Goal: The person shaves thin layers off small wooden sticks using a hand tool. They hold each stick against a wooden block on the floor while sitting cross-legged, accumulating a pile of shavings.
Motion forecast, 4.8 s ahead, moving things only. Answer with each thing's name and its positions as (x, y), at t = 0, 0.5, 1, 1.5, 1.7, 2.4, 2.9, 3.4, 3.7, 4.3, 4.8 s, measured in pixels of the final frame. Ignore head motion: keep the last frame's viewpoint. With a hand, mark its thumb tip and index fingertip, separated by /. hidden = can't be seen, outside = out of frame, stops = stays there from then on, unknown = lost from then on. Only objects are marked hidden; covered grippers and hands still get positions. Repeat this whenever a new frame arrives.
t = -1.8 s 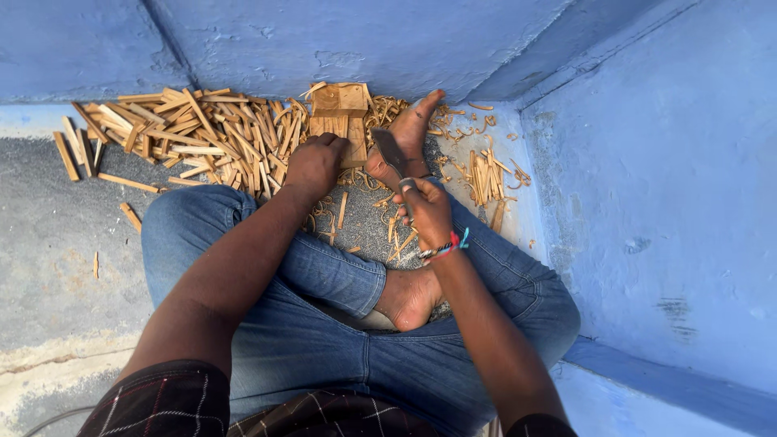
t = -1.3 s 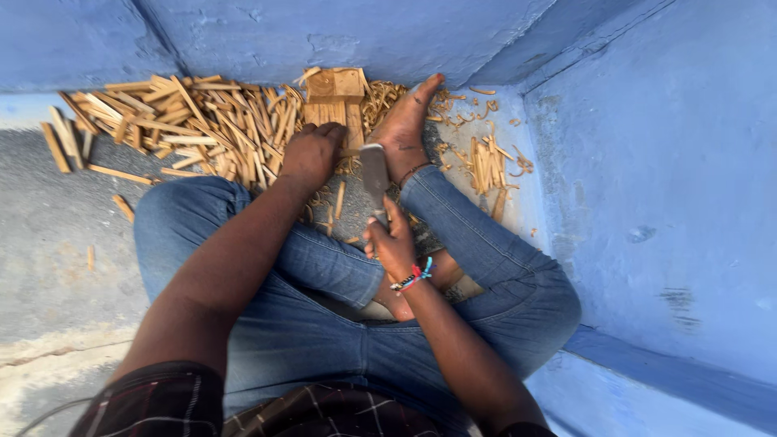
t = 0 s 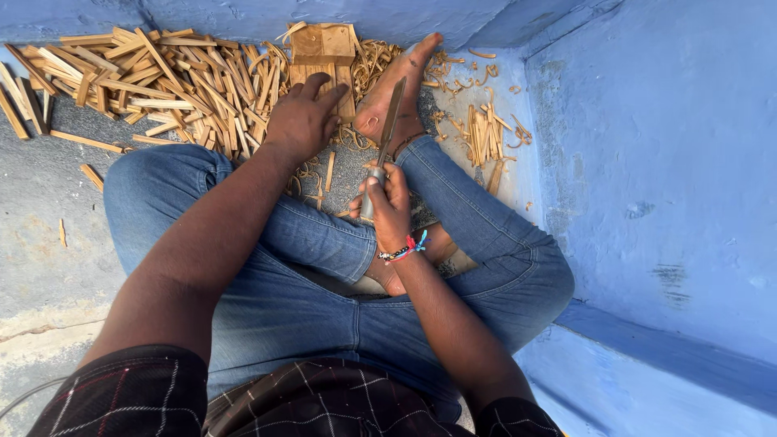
wide flat chisel with grey handle: (384, 152) (380, 154) (374, 160) (359, 162) (359, 159) (359, 170) (354, 174) (356, 169) (355, 168) (353, 159) (348, 143)
left hand: (335, 122)/(342, 87) (324, 119)/(329, 99) (322, 122)/(334, 105) (327, 112)/(332, 93) (325, 114)/(333, 96) (324, 121)/(331, 94) (326, 117)/(333, 95) (331, 116)/(333, 96) (329, 114)/(332, 96) (327, 114)/(338, 98) (329, 121)/(340, 101)
right hand: (372, 186)/(372, 172) (367, 183)/(368, 169) (362, 189)/(367, 168) (358, 190)/(364, 163) (361, 188)/(365, 163) (362, 198)/(367, 169) (361, 197)/(361, 172) (363, 194)/(363, 168) (361, 193)/(362, 168) (355, 184)/(357, 158) (346, 164)/(350, 140)

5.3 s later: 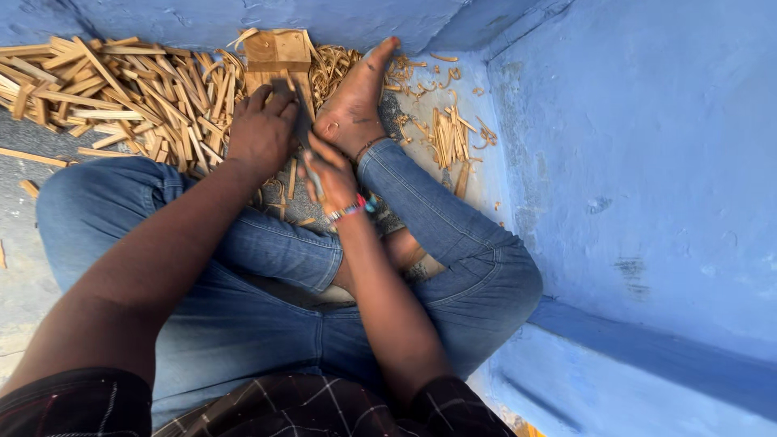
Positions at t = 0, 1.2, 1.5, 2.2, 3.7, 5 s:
wide flat chisel with grey handle: (303, 136) (344, 138) (338, 152) (324, 153) (322, 147) (325, 146)
left hand: (295, 139)/(294, 104) (283, 133)/(287, 112) (282, 128)/(280, 112) (274, 138)/(290, 115) (62, 95)/(57, 83) (86, 76)/(70, 71)
right hand: (307, 157)/(308, 137) (341, 159)/(350, 136) (333, 172)/(342, 151) (321, 175)/(330, 155) (318, 168)/(328, 143) (319, 169)/(330, 144)

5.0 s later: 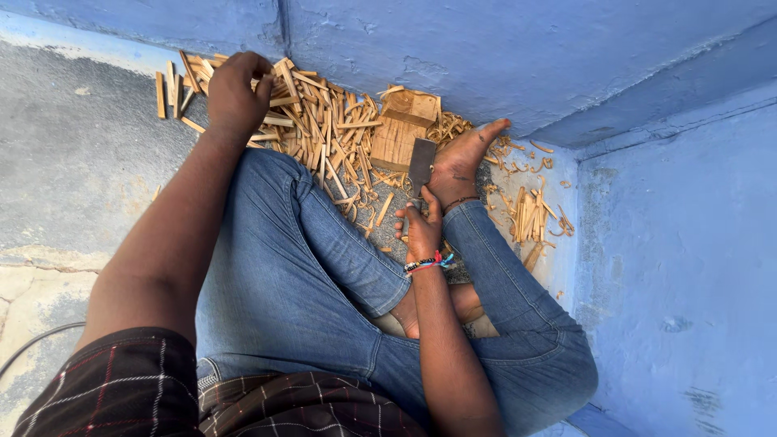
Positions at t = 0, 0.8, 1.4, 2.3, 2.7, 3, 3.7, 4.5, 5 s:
wide flat chisel with grey handle: (418, 187) (429, 193) (417, 194) (416, 208) (404, 217) (393, 219) (391, 215) (392, 209) (399, 172)
left hand: (273, 77)/(265, 70) (389, 143)/(394, 132) (388, 173)/(401, 151) (387, 166)/(388, 155) (405, 180)/(410, 171) (421, 235)/(410, 232) (418, 236)/(415, 235) (423, 227)/(420, 228) (429, 196)/(428, 196)
right hand: (406, 204)/(421, 187) (415, 209)/(429, 196) (408, 213)/(423, 200) (402, 235)/(421, 214) (393, 245)/(411, 222) (385, 250)/(386, 245) (383, 246)/(386, 248) (383, 243)/(384, 244) (389, 209)/(390, 208)

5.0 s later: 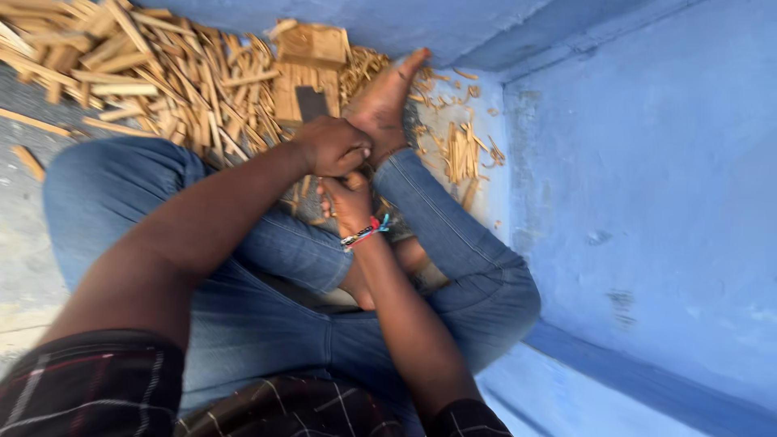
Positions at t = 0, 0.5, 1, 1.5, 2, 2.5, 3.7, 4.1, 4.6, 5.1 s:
wide flat chisel with grey handle: (322, 138) (318, 144) (314, 154) (330, 135) (400, 134) (384, 152) (370, 158) (370, 161) (357, 156) (354, 160)
thin wooden stick: (314, 80) hidden hidden hidden (354, 104) (352, 117) hidden (316, 102) (317, 101) (310, 97)
left hand: (362, 159)/(361, 158) (358, 156)/(357, 156) (358, 159)/(354, 156) (331, 117)/(333, 113) (332, 137)/(325, 113) (318, 129)/(331, 120) (306, 131)/(311, 117) (302, 119)/(307, 114) (292, 129)/(303, 112) (300, 128)/(299, 110)
right hand: (323, 182)/(324, 181) (316, 181)/(315, 182) (313, 181)/(313, 178) (327, 168)/(334, 141) (382, 168)/(405, 136) (371, 184)/(388, 153) (361, 186)/(376, 158) (359, 189)/(374, 161) (349, 189)/(363, 159) (347, 188)/(359, 160)

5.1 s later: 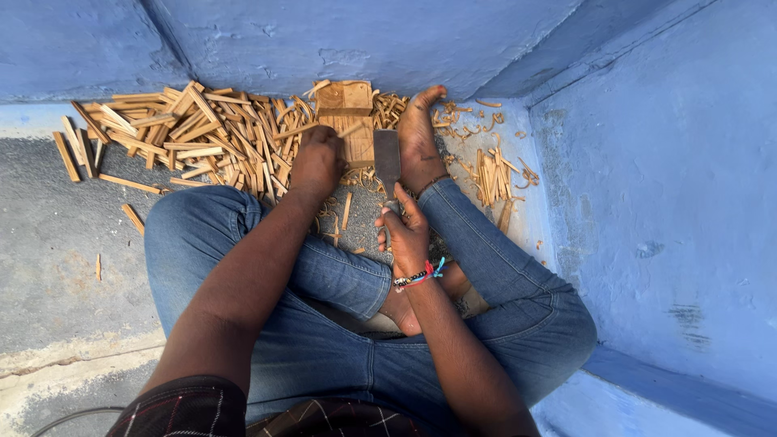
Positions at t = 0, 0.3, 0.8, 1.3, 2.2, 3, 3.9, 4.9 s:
wide flat chisel with grey handle: (388, 185) (387, 184) (383, 188) (379, 189) (374, 208) (368, 210) (361, 165) (382, 193)
left hand: (341, 161)/(340, 144) (342, 165)/(337, 145) (335, 156)/(333, 146) (340, 164)/(351, 139) (338, 161)/(349, 143) (395, 205)/(398, 204) (387, 147)/(390, 149) (347, 162)/(352, 150)
right hand: (382, 210)/(394, 185) (381, 211)/(392, 185) (378, 213)/(389, 187) (374, 214)/(385, 188) (372, 232)/(379, 207) (372, 233)/(371, 225) (361, 189)/(358, 180) (383, 219)/(388, 192)

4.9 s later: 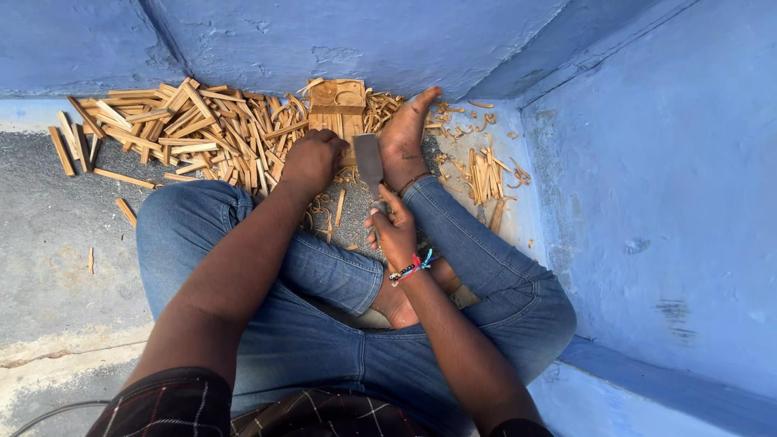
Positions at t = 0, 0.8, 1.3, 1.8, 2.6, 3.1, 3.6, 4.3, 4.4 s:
wide flat chisel with grey handle: (373, 187) (370, 193) (366, 206) (357, 208) (354, 182) (355, 166) (420, 141) (407, 196) (404, 188)
left hand: (339, 157)/(344, 146) (333, 154)/(335, 147) (383, 207)/(390, 203) (390, 216)/(385, 217) (390, 187)/(389, 188) (386, 151)/(384, 154) (342, 151)/(352, 135) (340, 160)/(344, 152) (344, 159)/(344, 152)
right hand: (373, 212)/(379, 187) (369, 216)/(376, 193) (357, 238)/(366, 219) (355, 241)/(356, 241) (352, 213)/(354, 211) (350, 193)/(351, 182) (407, 182)/(427, 151) (412, 205)/(407, 196) (406, 205)/(402, 194)

